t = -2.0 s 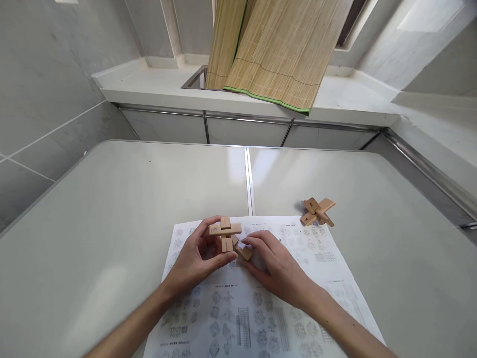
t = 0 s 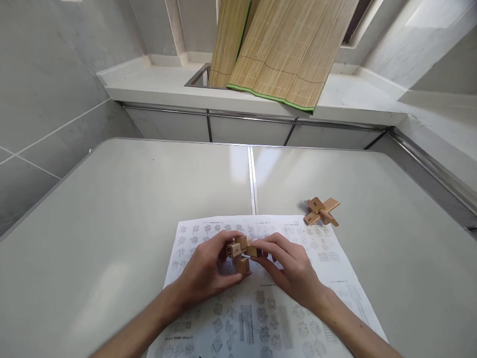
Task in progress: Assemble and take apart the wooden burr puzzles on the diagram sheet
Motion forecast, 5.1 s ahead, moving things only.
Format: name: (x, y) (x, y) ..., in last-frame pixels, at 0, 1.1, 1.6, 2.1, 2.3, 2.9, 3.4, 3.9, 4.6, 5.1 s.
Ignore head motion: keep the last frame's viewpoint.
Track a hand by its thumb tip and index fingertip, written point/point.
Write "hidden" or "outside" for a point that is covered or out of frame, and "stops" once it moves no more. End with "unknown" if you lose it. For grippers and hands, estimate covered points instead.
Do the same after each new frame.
light wooden block burr puzzle: (241, 254) (245, 257) (246, 258) (272, 216) (282, 210) (293, 208) (289, 208) stops
left hand: (240, 270)/(243, 239) (251, 283)/(251, 243) (251, 285)/(251, 237) (246, 262)/(239, 223) (244, 258)/(237, 222) (241, 252)/(237, 222) (240, 247)/(242, 251) (241, 244)/(242, 251) (242, 242)/(240, 250) (225, 224)/(222, 229)
right hand: (261, 253)/(250, 245) (258, 254)/(253, 256) (260, 250)/(260, 267) (279, 221)/(278, 236) (288, 213)/(289, 224) (296, 214)/(296, 216) (275, 226)/(284, 241) (274, 228)/(280, 238) (273, 227)/(278, 235) (279, 225)/(295, 242)

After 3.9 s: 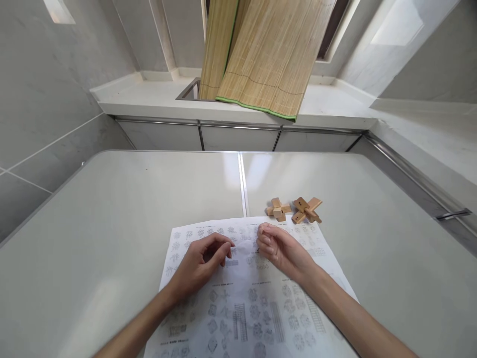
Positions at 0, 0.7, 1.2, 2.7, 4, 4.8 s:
brown wooden slat with cross-shaped slot: (303, 207) (303, 207) (303, 207) (312, 205) (240, 243) (231, 246)
brown wooden slat with side notch: (313, 205) (313, 205) (313, 205) (315, 199) (247, 257) (242, 259)
brown wooden slat with straight slot: (313, 216) (313, 216) (313, 216) (321, 212) (252, 245) (245, 243)
left hand: (231, 245)/(234, 253) (233, 243)/(232, 252) (216, 227)/(215, 233) (188, 218)/(189, 219) (255, 277)/(238, 222) (247, 281)/(239, 229)
right hand: (262, 229)/(268, 238) (262, 228)/(266, 235) (267, 225)/(282, 241) (304, 206)/(308, 227) (245, 262)/(249, 271) (242, 257)/(241, 265)

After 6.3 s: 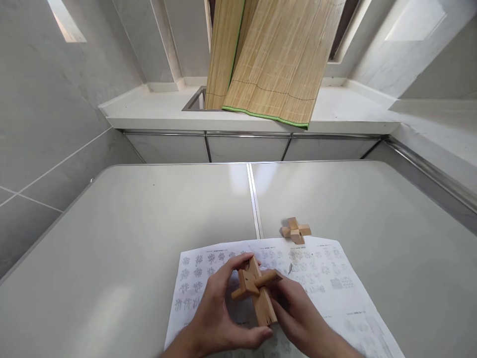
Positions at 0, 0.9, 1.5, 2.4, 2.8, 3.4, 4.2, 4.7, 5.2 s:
brown wooden slat with cross-shaped slot: (249, 282) (250, 292) (263, 295) (258, 287) stops
brown wooden slat with side notch: (262, 301) (252, 301) (255, 303) (247, 282) (245, 282) (250, 289) (244, 283) (244, 296) (251, 313)
brown wooden slat with straight slot: (265, 278) (258, 290) (266, 294) (245, 276) (245, 280) (249, 291) (248, 301) (249, 305) (260, 329)
left hand: (268, 336)/(250, 256) (251, 320)/(250, 255) (257, 304)/(258, 268) (245, 291)/(244, 271) (248, 303)/(243, 266) (250, 320)/(244, 263) (242, 301)/(257, 262) (264, 328)/(249, 285) (256, 301)/(243, 311)
right hand: (262, 295)/(258, 297) (270, 293)/(261, 292) (269, 334)/(262, 260) (259, 309)/(250, 267) (268, 292)/(259, 269) (272, 290)/(263, 293) (269, 299)/(260, 305) (269, 294)/(262, 301) (271, 313)/(269, 307)

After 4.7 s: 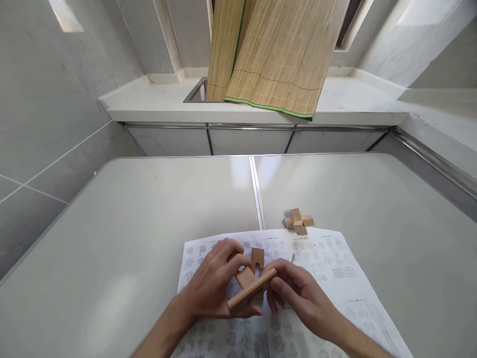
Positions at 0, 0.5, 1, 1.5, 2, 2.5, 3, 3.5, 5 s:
brown wooden slat with cross-shaped slot: (257, 267) (257, 267) (257, 267) (257, 267) (257, 267) (257, 267) (257, 267) (258, 276) (224, 255)
brown wooden slat with side notch: (247, 281) (253, 298) (258, 316) (249, 297) (243, 261) (242, 260) (242, 265) (245, 288) (222, 261)
brown wooden slat with straight slot: (252, 289) (263, 312) (271, 328) (296, 340) (271, 280) (275, 280) (273, 281) (272, 281) (228, 244)
left hand: (266, 311)/(251, 272) (259, 286)/(246, 296) (252, 284)/(246, 302) (244, 273)/(237, 292) (245, 261)/(248, 265) (248, 257)/(236, 276) (248, 259)/(248, 246) (250, 266)/(251, 256) (235, 247)/(225, 234)
right hand: (271, 280)/(264, 287) (274, 296)/(271, 292) (283, 318)/(273, 311) (292, 334)/(289, 330) (273, 259)/(266, 255) (275, 255)/(267, 252) (274, 258)/(266, 251) (276, 259)/(266, 255) (274, 263)/(266, 261)

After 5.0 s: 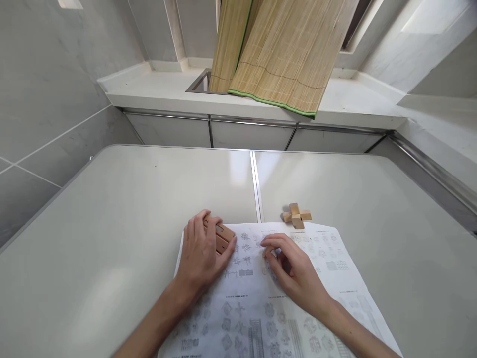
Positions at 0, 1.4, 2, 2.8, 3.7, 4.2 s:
light wooden block burr puzzle: (296, 216) (296, 216) (292, 214) (268, 279) (265, 269) (261, 265)
brown wooden slat with cross-shaped slot: (221, 242) (194, 234) stops
brown wooden slat with side notch: (219, 249) (189, 247) stops
brown wooden slat with straight slot: (225, 233) (200, 223) stops
left hand: (232, 236)/(222, 223) (253, 274)/(262, 278) (251, 269)/(260, 270) (266, 329)/(281, 269) (277, 304)/(265, 251) (273, 290)/(261, 245)
right hand: (270, 252)/(262, 250) (296, 222)/(285, 226) (295, 221)/(288, 228) (272, 312)/(261, 316) (266, 272)/(265, 269) (264, 286)/(253, 257)

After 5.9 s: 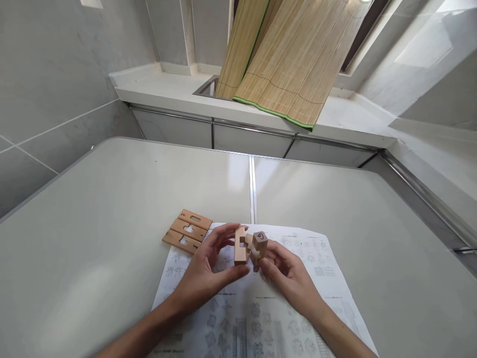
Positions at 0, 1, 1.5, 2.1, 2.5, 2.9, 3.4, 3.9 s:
light wooden block burr puzzle: (248, 247) (246, 253) (239, 259) (232, 267) (165, 284) (163, 279) (167, 275) hidden
left hand: (250, 268)/(242, 230) (238, 269)/(247, 240) (247, 275)/(248, 242) (237, 281)/(236, 241) (187, 291)/(160, 254) (184, 280)/(154, 250) (188, 273)/(158, 235) (204, 259)/(189, 218)
right hand: (259, 258)/(250, 254) (260, 251)/(268, 257) (254, 262)/(250, 266) (257, 256)/(255, 262) (259, 261)/(256, 268) (260, 261)/(256, 271) (260, 260)/(257, 270) (259, 260)/(255, 266)

